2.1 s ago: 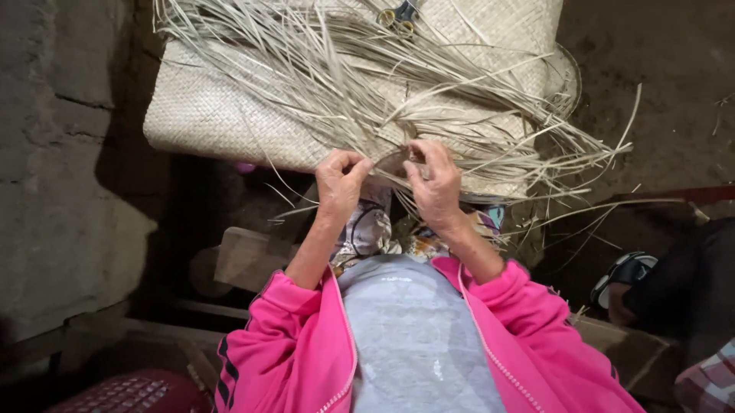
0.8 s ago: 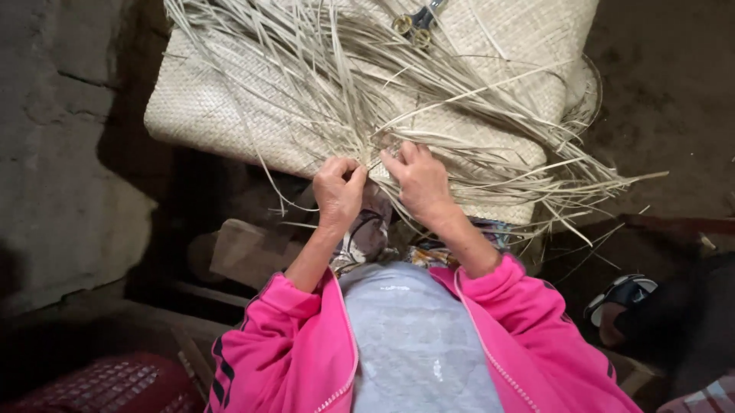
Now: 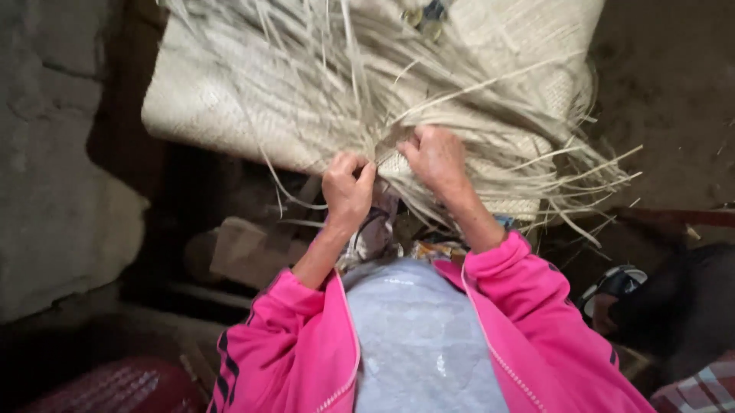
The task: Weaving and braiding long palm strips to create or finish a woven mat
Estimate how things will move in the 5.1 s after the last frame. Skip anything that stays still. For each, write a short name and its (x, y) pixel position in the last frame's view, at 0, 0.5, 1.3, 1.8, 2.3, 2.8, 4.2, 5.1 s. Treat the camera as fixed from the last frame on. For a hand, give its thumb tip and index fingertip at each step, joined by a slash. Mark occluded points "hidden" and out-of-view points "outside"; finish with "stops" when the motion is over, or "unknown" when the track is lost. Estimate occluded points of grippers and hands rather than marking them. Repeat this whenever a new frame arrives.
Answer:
small round woven palm piece with long loose strips: (393, 155) (402, 148) (395, 145) (398, 146) (406, 143) (412, 142) stops
left hand: (376, 165)/(370, 166) (381, 165)/(377, 166) (383, 164)/(380, 168) (379, 162)/(372, 167) (392, 161)/(385, 165) (396, 162)/(388, 166) (387, 153)/(386, 162) (393, 165)/(386, 165)
right hand: (403, 146)/(419, 150) (409, 181)/(411, 180) (386, 169)/(387, 164) (506, 142)/(549, 100) (422, 164)/(423, 156) (404, 174)/(404, 180) (353, 235)/(340, 225) (401, 206)/(397, 165)

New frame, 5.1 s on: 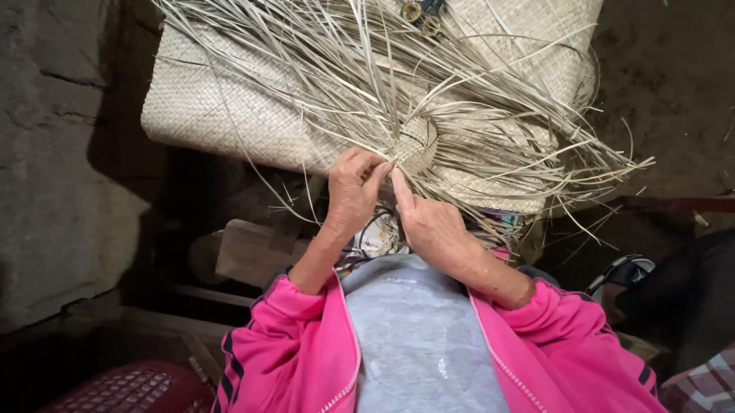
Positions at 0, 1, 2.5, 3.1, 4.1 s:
small round woven palm piece with long loose strips: (413, 146) (403, 147) (396, 148) (393, 153) (404, 151)
right hand: (402, 209)/(397, 168) (404, 210)/(405, 167) (392, 169)/(388, 166) (383, 159)/(381, 161) (400, 187)/(390, 166)

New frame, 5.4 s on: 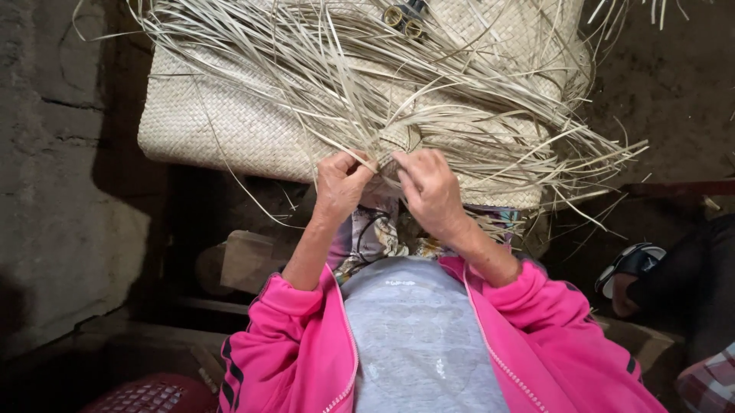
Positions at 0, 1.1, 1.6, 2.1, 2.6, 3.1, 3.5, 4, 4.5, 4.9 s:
left hand: (375, 167)/(373, 166) (375, 160)/(372, 169) (377, 164)/(373, 170) (364, 154)/(362, 165) (380, 166)/(377, 166) (378, 161)/(368, 159) (383, 160)/(372, 155) (380, 154)/(377, 154) (371, 188)/(366, 190) (371, 160)/(366, 159)
right hand: (397, 173)/(390, 154) (372, 181)/(379, 180) (513, 107)/(580, 56) (395, 193)/(406, 194) (389, 188)/(401, 193) (465, 135)/(476, 118) (381, 163)/(372, 153) (353, 189)/(353, 189) (379, 211)/(369, 189) (391, 210)/(386, 175)

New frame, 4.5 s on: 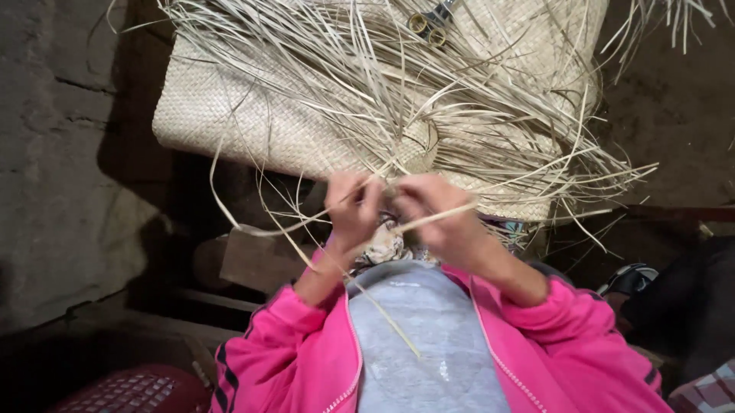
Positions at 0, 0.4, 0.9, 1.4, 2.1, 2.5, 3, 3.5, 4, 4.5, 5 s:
small round woven palm piece with long loose strips: (413, 148) (412, 150) (412, 151) (404, 157) (400, 156) (404, 157) (400, 159) (400, 151) (413, 149) (412, 141) (407, 148)
left hand: (383, 187)/(378, 189) (386, 160)/(381, 159) (387, 175)/(388, 170) (392, 175)/(389, 166) (396, 167)/(392, 169) (387, 173)/(393, 167) (394, 172)/(396, 171) (391, 164)/(390, 168) (394, 164)/(385, 172) (391, 156)/(387, 155) (397, 159)/(391, 160)
right hand: (393, 210)/(385, 188) (402, 211)/(399, 176) (419, 192)/(423, 148) (395, 162)/(392, 162) (390, 167)/(390, 161) (401, 168)/(393, 165) (395, 161)/(390, 156) (389, 174)/(398, 172) (525, 93)/(598, 40) (397, 166)/(392, 149) (396, 162)/(397, 159)

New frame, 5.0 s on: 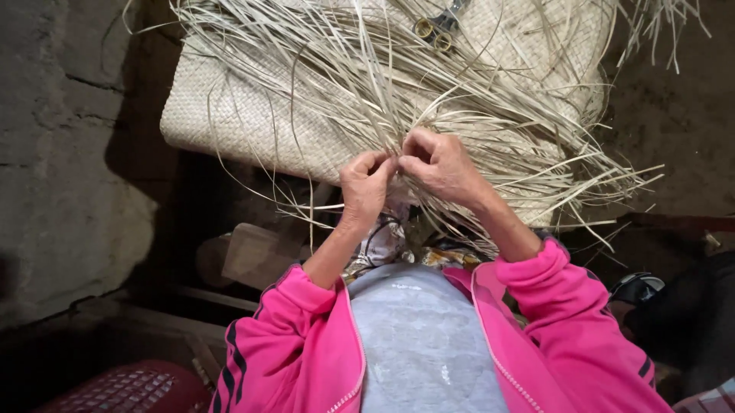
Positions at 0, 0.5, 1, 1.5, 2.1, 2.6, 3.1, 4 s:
small round woven palm piece with long loose strips: (411, 149) (419, 150) (417, 150) (411, 156) (404, 163) (401, 161) (406, 161) (408, 160)
left hand: (401, 160)/(396, 161) (398, 152)/(393, 164) (407, 203)/(404, 205) (389, 172)/(386, 166) (387, 171)/(394, 163) (396, 170)/(397, 161) (397, 166)/(396, 162) (399, 165)/(397, 161)
right hand: (400, 162)/(401, 159) (335, 266)/(332, 263) (408, 210)/(406, 173) (416, 169)/(416, 129) (392, 157)/(397, 161) (392, 162)/(399, 167) (388, 163)/(393, 152) (397, 155)/(398, 156)

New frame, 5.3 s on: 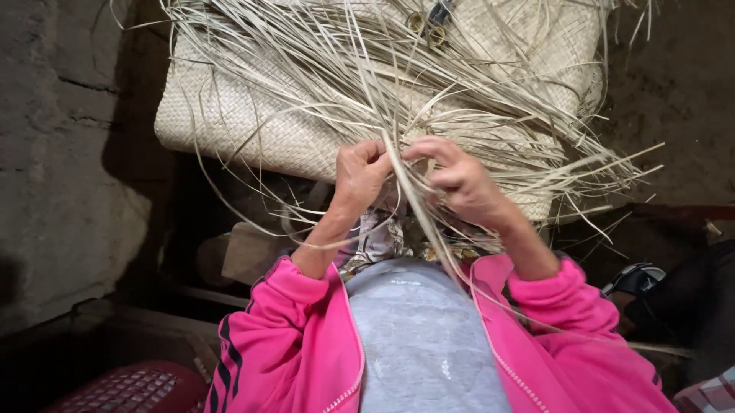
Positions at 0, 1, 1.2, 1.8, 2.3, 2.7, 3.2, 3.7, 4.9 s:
left hand: (400, 155)/(392, 165) (342, 131)/(334, 126) (384, 164)/(383, 163) (390, 167)/(387, 165) (395, 162)/(388, 170) (396, 159)/(387, 161) (402, 160)/(393, 156) (391, 158)/(389, 168) (385, 168)/(387, 161)
right hand: (418, 189)/(430, 204) (402, 188)/(422, 204) (401, 188)/(420, 203) (401, 187)/(416, 201) (395, 195)/(406, 186) (403, 168)/(398, 157) (399, 161)/(392, 152) (382, 174)/(386, 173) (414, 208)/(409, 194)

